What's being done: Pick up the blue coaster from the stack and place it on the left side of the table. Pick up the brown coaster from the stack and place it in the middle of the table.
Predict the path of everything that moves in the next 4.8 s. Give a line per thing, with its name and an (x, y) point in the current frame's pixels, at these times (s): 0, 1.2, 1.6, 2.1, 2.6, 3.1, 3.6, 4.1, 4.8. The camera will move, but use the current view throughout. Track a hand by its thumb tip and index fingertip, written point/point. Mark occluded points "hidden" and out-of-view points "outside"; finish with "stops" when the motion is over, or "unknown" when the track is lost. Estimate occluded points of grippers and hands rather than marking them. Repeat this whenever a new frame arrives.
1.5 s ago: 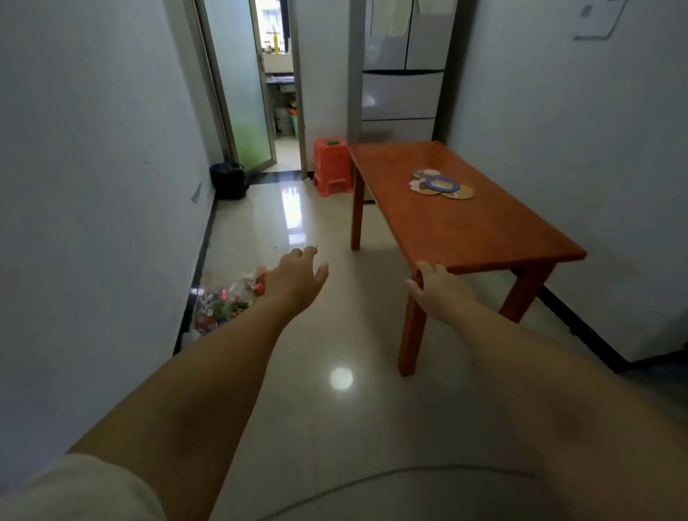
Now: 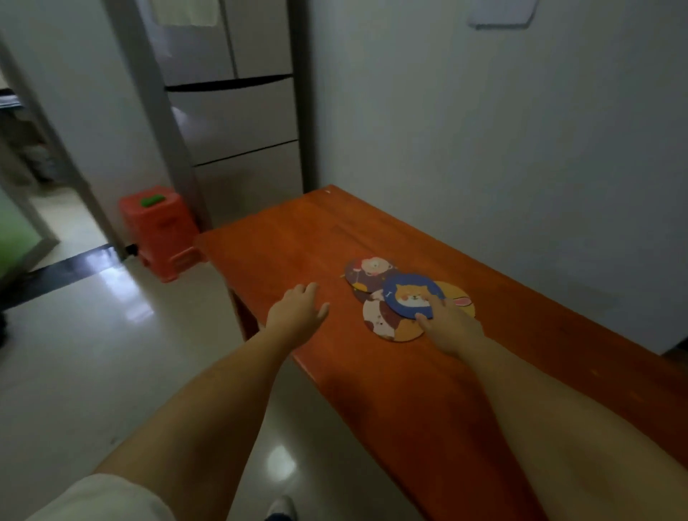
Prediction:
blue dog coaster: (413, 295) (412, 303) (410, 280) (319, 245) (243, 244) (266, 247) (269, 262) stops
left hand: (328, 301)/(315, 283) (394, 293)/(388, 282) (387, 271)/(380, 262) (298, 239)/(293, 238) (227, 234)/(222, 236) (256, 238)/(247, 234) (260, 252)/(260, 251) (294, 233)/(290, 234) (381, 288)/(373, 288)
right hand: (416, 312)/(427, 290) (437, 308)/(441, 313) (438, 291)/(440, 291) (350, 252)/(349, 250) (274, 254)/(271, 248) (293, 262)/(291, 256) (288, 271)/(296, 269) (320, 262)/(331, 269) (425, 334)/(437, 343)

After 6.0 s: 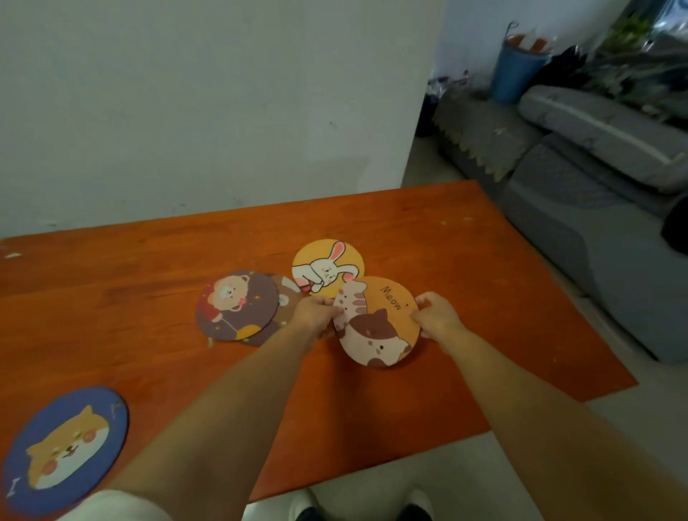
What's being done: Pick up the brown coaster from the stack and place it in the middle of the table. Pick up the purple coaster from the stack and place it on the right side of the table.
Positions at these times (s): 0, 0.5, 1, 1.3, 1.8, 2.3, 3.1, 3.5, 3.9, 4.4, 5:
orange-brown cat coaster: (376, 321) (441, 351) stops
purple coaster with pink bear: (237, 306) (237, 306) (237, 306) (237, 306) (237, 306) (241, 305) (350, 273) (537, 305) (623, 293) (623, 214) (565, 216)
left hand: (340, 308)/(337, 313) (397, 342)/(402, 347) (394, 348)/(383, 350) (377, 348)/(360, 343) (260, 324)/(246, 319) (198, 315)/(193, 321) (311, 268)/(308, 270) (493, 293)/(495, 297) (576, 278)/(580, 282) (585, 208)/(593, 206) (546, 235)/(563, 234)
right hand: (415, 311)/(412, 305) (462, 332)/(462, 330) (460, 337)/(464, 332) (458, 324)/(463, 310) (353, 289)/(351, 298) (280, 291)/(280, 292) (388, 263)/(390, 265) (578, 298)/(584, 303) (664, 297)/(685, 297) (657, 215)/(660, 214) (558, 198)/(567, 196)

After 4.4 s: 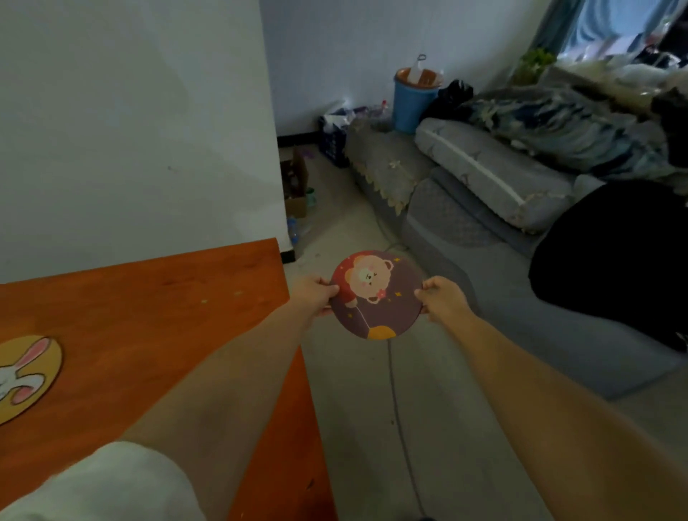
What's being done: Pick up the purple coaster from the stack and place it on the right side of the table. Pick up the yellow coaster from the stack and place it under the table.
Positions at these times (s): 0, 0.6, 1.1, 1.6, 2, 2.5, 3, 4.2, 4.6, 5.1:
purple coaster with pink bear: (377, 294) (317, 297) (241, 330) (243, 355) stops
left hand: (336, 287)/(335, 287) (287, 324)/(292, 327) (217, 369)/(225, 371) (228, 399)/(234, 401) (227, 401)/(224, 414) (152, 296)/(153, 303) (159, 193)/(165, 187) (31, 335)/(38, 338) (33, 377)/(48, 386) (50, 381)/(53, 379)
right hand: (419, 294)/(423, 292) (329, 269)/(335, 268) (246, 297)/(249, 291) (236, 323)/(241, 315) (237, 324)/(237, 311) (190, 230)/(197, 229) (184, 150)/(188, 150) outside outside outside

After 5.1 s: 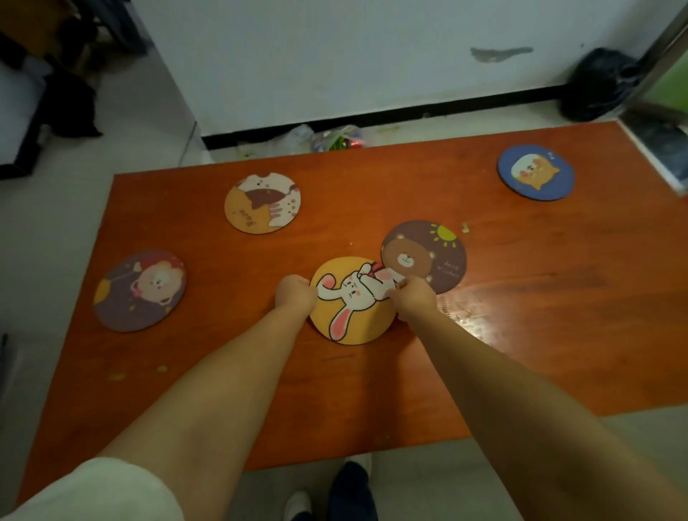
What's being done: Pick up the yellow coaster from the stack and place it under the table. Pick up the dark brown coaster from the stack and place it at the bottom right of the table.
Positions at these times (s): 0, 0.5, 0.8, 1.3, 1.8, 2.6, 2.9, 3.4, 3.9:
yellow rabbit coaster: (353, 300) (301, 335) (267, 375) stops
dark brown bear coaster: (424, 257) (424, 257) (424, 257) (424, 257) (424, 257) (423, 259) (425, 259) (504, 259) (622, 317)
left hand: (312, 290)/(317, 296) (257, 324)/(258, 324) (224, 363)/(223, 364) (225, 361)/(215, 346) (304, 292)/(297, 286) (382, 255)/(387, 260) (385, 254)/(391, 257) (454, 245)/(463, 245) (566, 305)/(583, 307)
right hand: (390, 293)/(397, 299) (345, 319)/(354, 322) (311, 354)/(320, 356) (311, 350)/(326, 348) (410, 308)/(415, 308) (462, 243)/(461, 249) (457, 248)/(463, 248) (544, 252)/(559, 251) (656, 304)/(676, 304)

